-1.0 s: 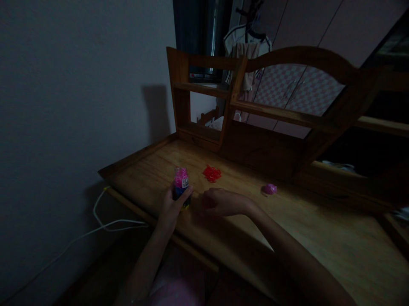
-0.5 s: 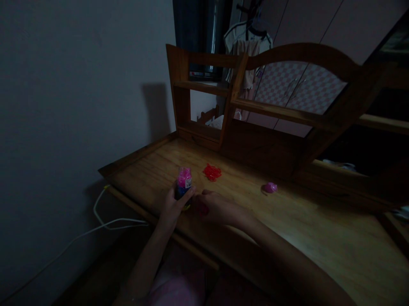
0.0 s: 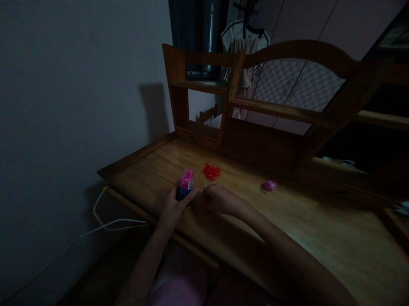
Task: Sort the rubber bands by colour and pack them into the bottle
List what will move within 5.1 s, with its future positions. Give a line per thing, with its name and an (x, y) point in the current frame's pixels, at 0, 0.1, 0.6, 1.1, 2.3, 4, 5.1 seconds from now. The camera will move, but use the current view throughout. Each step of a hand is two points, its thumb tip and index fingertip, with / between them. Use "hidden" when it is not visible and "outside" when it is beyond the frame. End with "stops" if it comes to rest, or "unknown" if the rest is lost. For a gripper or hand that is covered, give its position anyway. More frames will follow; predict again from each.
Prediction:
clear plastic bottle of coloured bands: (186, 187) (190, 188) (198, 194) (198, 195) (197, 193) hidden (178, 185)
bunch of pink rubber bands: (208, 201) (210, 193) (209, 179) (208, 181) (206, 181) hidden hidden
bunch of pink rubber bands: hidden (212, 209) (212, 209) (212, 209) (212, 209) (197, 206) (213, 209)
left hand: (196, 190)/(190, 182) (199, 194)/(193, 184) (208, 201)/(203, 188) stops
right hand: (209, 206)/(207, 206) (211, 199)/(210, 197) (208, 183)/(206, 180) (212, 182)/(209, 180) (211, 178)/(206, 179) (197, 213)/(193, 209) (216, 217)/(206, 207)

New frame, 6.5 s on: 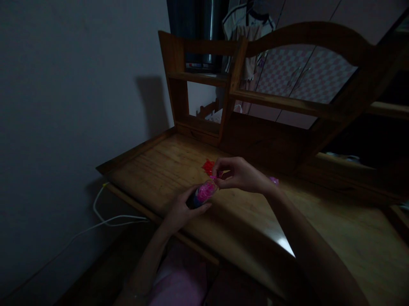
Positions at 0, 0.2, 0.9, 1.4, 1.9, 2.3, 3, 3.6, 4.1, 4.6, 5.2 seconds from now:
clear plastic bottle of coloured bands: (201, 196) (200, 195) (199, 193) (199, 192) (200, 195) (200, 198) (203, 202) (178, 182) (182, 183) stops
left hand: (209, 204)/(205, 186) (209, 203)/(205, 186) (209, 200)/(203, 186) (209, 199)/(203, 185) (210, 202)/(205, 187) (209, 205)/(205, 188) (210, 209)/(207, 193) (192, 186)/(184, 180) (193, 186)/(187, 179) stops
right hand: (216, 183)/(217, 179) (214, 180)/(214, 177) (209, 181)/(210, 180) (211, 181)/(209, 183) (214, 185)/(214, 189) (212, 187)/(211, 179) (210, 197)/(203, 183) (221, 181)/(214, 175) (217, 219)/(211, 216) (199, 207)/(197, 201) (197, 209)/(187, 202)

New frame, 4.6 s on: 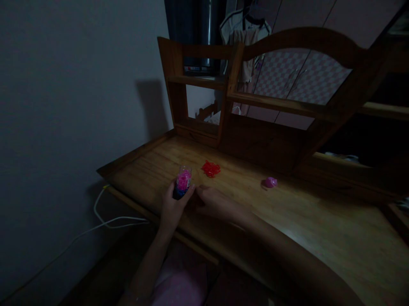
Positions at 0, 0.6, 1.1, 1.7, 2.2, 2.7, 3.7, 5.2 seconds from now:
clear plastic bottle of coloured bands: (183, 184) (183, 183) (191, 187) (198, 193) (198, 193) (197, 194) (194, 189) (198, 192)
left hand: (194, 186)/(187, 181) (194, 186)/(188, 181) (199, 192)/(194, 182) (208, 200)/(203, 185) (207, 200)/(201, 184) (206, 199)/(201, 186) (203, 193)/(199, 182) (206, 198)/(201, 183)
right hand: (198, 208)/(196, 202) (196, 210)/(187, 202) (211, 188)/(211, 187) (211, 182)/(209, 180) (215, 176)/(211, 177) (205, 178)/(209, 191) (213, 190)/(209, 187) (208, 178)/(207, 187)

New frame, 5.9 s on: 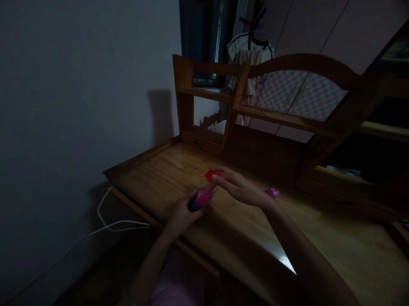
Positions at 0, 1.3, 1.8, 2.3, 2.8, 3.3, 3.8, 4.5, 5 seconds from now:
clear plastic bottle of coloured bands: (201, 199) (199, 195) (198, 195) (198, 195) (197, 194) (197, 195) (199, 194) (201, 191) (202, 190)
left hand: (209, 206)/(204, 192) (206, 199)/(201, 190) (206, 200)/(200, 190) (206, 200)/(199, 190) (206, 198)/(200, 188) (206, 198)/(200, 189) (207, 198)/(202, 188) stops
right hand: (215, 179)/(210, 192) (212, 187)/(206, 175) (216, 181)/(210, 179) (214, 171)/(212, 168) (207, 176)/(202, 175) (207, 179)/(204, 177) (207, 181)/(210, 178) (217, 178)/(212, 179) (213, 176)/(211, 174)

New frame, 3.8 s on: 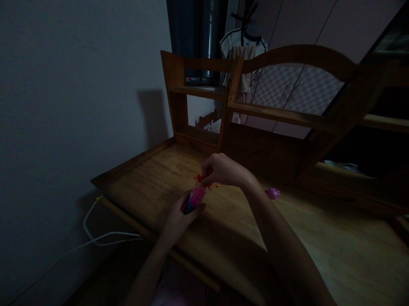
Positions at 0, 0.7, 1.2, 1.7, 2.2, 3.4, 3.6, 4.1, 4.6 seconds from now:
right hand: (203, 185)/(206, 182) (214, 181)/(208, 182) (210, 179)/(206, 177) (211, 180)/(207, 180) (212, 183)/(207, 180) (203, 177)/(200, 174) (202, 176)/(199, 175) (205, 175)/(197, 176) (203, 180)/(199, 178)

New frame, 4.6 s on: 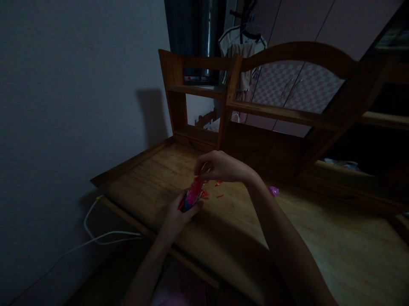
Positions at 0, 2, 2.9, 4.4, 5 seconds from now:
clear plastic bottle of coloured bands: (192, 195) hidden (188, 197) (178, 192) (178, 193)
bunch of red rubber bands: (198, 183) hidden (191, 188) (176, 182) (177, 182)
small pinch of red rubber bands: hidden hidden (202, 193) (195, 185) (193, 185)
left hand: (201, 201)/(196, 192) (200, 202)/(196, 193) (200, 200)/(195, 193) (189, 193)/(184, 189) (189, 193)/(185, 188)
right hand: (202, 179)/(198, 177) (186, 196)/(172, 200) (196, 182)/(192, 183) (195, 196)/(192, 186) (196, 191)/(194, 189)

